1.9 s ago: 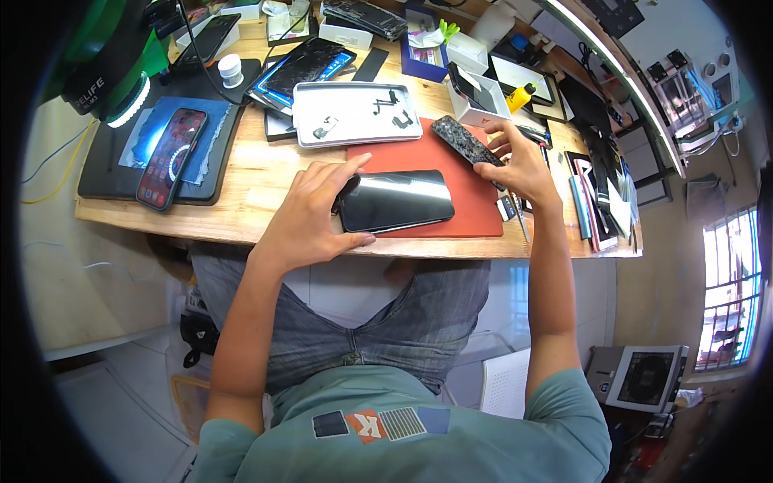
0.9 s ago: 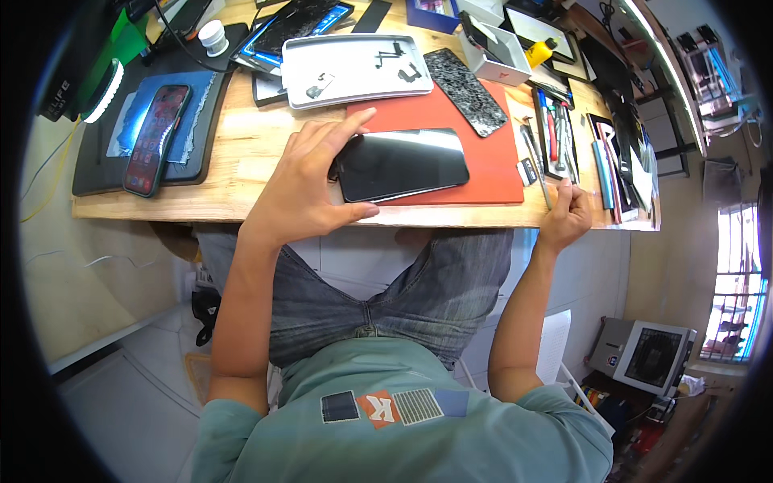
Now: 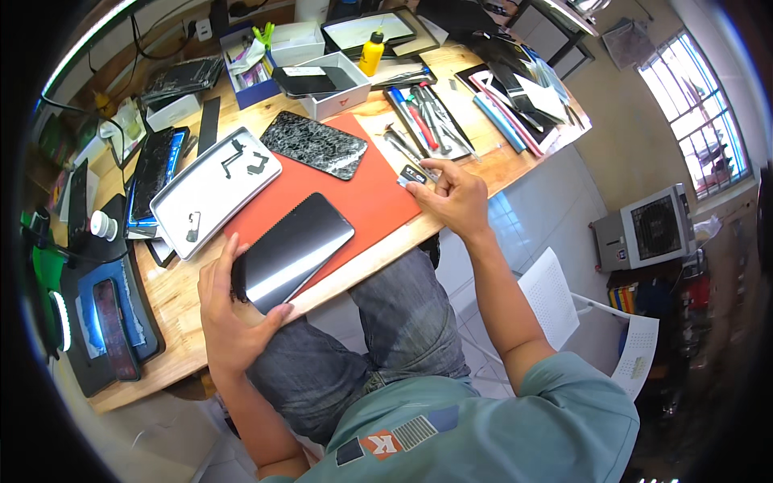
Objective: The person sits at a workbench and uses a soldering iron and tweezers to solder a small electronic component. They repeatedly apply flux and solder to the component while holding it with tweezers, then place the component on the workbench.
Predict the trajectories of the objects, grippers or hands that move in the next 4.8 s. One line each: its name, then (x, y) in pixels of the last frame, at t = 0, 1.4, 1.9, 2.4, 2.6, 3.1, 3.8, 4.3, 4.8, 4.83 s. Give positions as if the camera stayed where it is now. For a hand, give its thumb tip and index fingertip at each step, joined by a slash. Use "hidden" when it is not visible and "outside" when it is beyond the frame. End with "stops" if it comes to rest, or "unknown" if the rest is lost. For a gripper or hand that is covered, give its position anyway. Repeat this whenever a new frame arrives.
small black box with white label: (412, 178) (433, 135) stops
silver metal tweezers: (405, 151) (405, 151) (413, 154) (446, 121) (451, 124) stops
right hand: (409, 188)/(421, 173) (468, 135)/(466, 138) (431, 181)/(435, 183) (467, 136)/(471, 142) (453, 138)/(458, 141) (427, 154)/(422, 147) (452, 153)/(457, 156) (433, 245)/(434, 237) (446, 248)/(443, 249) (447, 248)/(444, 248)

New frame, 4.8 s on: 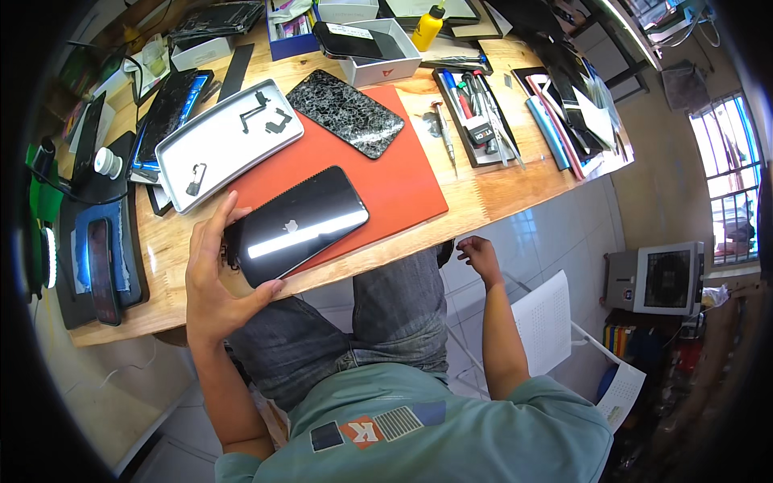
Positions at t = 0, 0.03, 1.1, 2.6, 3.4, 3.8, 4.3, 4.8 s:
right hand: (461, 247)/(457, 246) (462, 247)/(459, 246) (477, 144)/(471, 147) (483, 77)/(489, 77) (574, 178)/(571, 191) (442, 243)/(441, 242) (448, 265)/(445, 261) (471, 239)/(482, 256)

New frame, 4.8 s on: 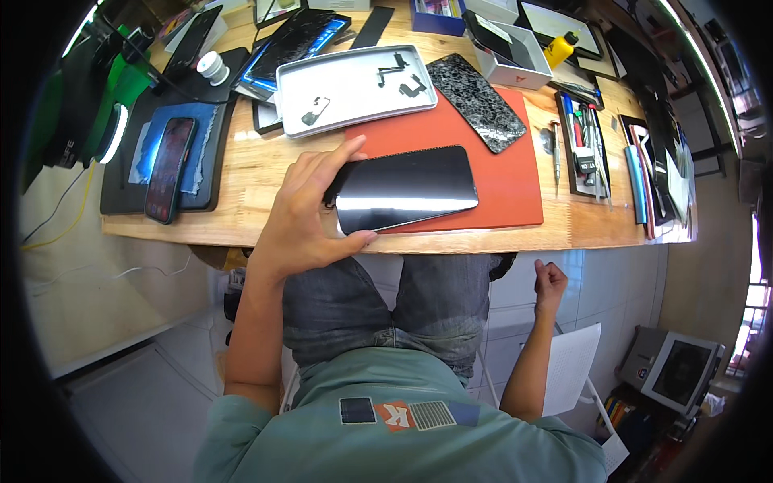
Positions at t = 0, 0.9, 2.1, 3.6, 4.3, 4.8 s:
black smartphone with loose screen: (405, 188) (399, 190) (401, 163) (414, 185) (516, 165) (516, 139)
black flex cable component: hidden hidden hidden (551, 212) (582, 202) (556, 173)
left hand: (368, 235)/(360, 136) (372, 214)/(360, 119) (367, 156)/(363, 152) (402, 227)/(391, 136) (481, 194)/(529, 108) (539, 193)/(530, 160)
right hand: (536, 261)/(540, 281) (461, 220)/(470, 211) (400, 164)/(412, 161) (556, 234)/(558, 235) (582, 210)/(582, 208) (557, 197)/(557, 195)

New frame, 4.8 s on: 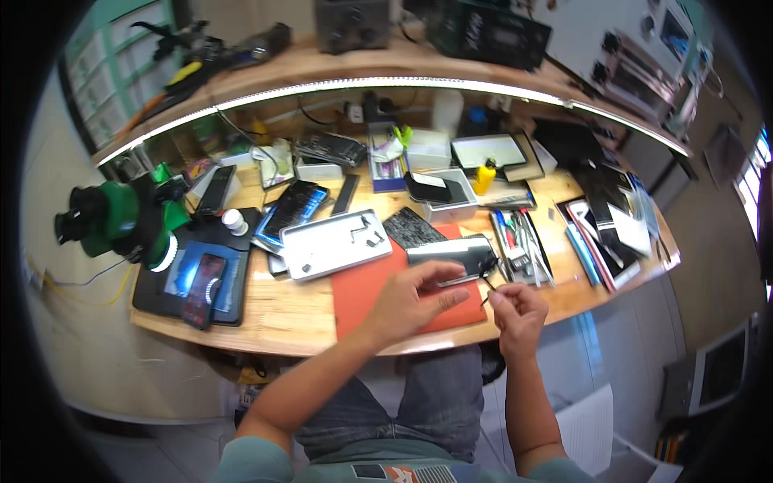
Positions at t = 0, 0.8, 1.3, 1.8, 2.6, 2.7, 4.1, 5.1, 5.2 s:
black flex cable component: (486, 277) (328, 304) (313, 306) (291, 245) (265, 319) (270, 320) (421, 324) (432, 332) (436, 319)
soldering iron with black cord: (248, 51) (180, 27) (243, 24) (454, 76) (403, 317) (406, 321) (380, 301) stops
silver metal tweezers: (535, 250) (535, 250) (535, 250) (535, 250) (535, 250) (535, 250) (530, 237) (458, 335) (460, 320)
left hand: (465, 295)/(460, 273) (323, 314)/(325, 313) (309, 315)/(309, 316) (283, 256)/(290, 256) (258, 329)/(261, 331) (262, 332)/(264, 333) (415, 338)/(411, 317) (433, 360)/(428, 360) (442, 347)/(436, 347)
right hand: (490, 294)/(491, 293) (174, 33)/(188, 10) unknown

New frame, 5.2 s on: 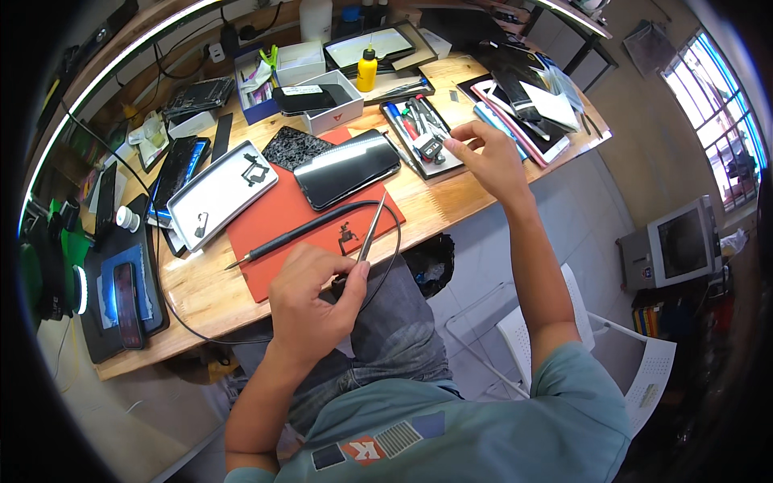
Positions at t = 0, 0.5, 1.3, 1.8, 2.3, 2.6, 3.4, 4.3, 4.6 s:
black flex cable component: (345, 239) (312, 250) (260, 268) (252, 303) (256, 314) (220, 293) (230, 277) stops
silver metal tweezers: (371, 232) (446, 114) hidden hidden hidden hidden hidden hidden hidden
dark pointed metal tweezers: (442, 127) (467, 140) (360, 218) (224, 277) (223, 296) (236, 245) (226, 238) (227, 254) (226, 258)
left hand: (364, 269)/(357, 271) (431, 137)/(413, 142) (274, 304)/(246, 278) (268, 335)/(241, 312) (234, 335)/(267, 333) (217, 306)/(228, 312) (225, 292)/(222, 290) (231, 292)/(228, 293) (231, 294)/(228, 296)
right hand: (447, 152)/(452, 149) (482, 151)/(478, 159) (381, 245)/(372, 235) (258, 297)/(264, 289) (261, 311)/(252, 300) (253, 207)/(262, 214) (275, 235)/(264, 219) (284, 249)/(270, 241) (284, 250)/(268, 242)

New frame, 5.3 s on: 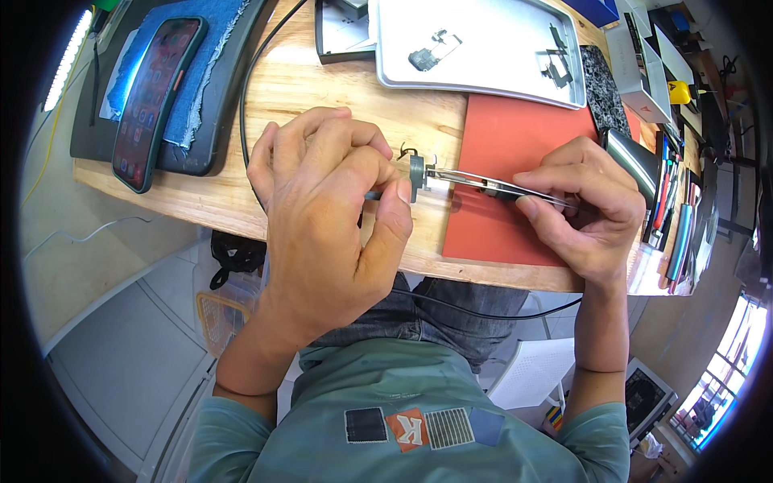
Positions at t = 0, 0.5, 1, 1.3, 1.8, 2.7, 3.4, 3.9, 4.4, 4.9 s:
left hand: (393, 191)/(380, 193) (393, 191)/(380, 193) (392, 191)/(380, 192) (391, 191)/(381, 192) (396, 201)/(386, 192) (393, 208)/(392, 188) (393, 208)/(392, 192) unknown

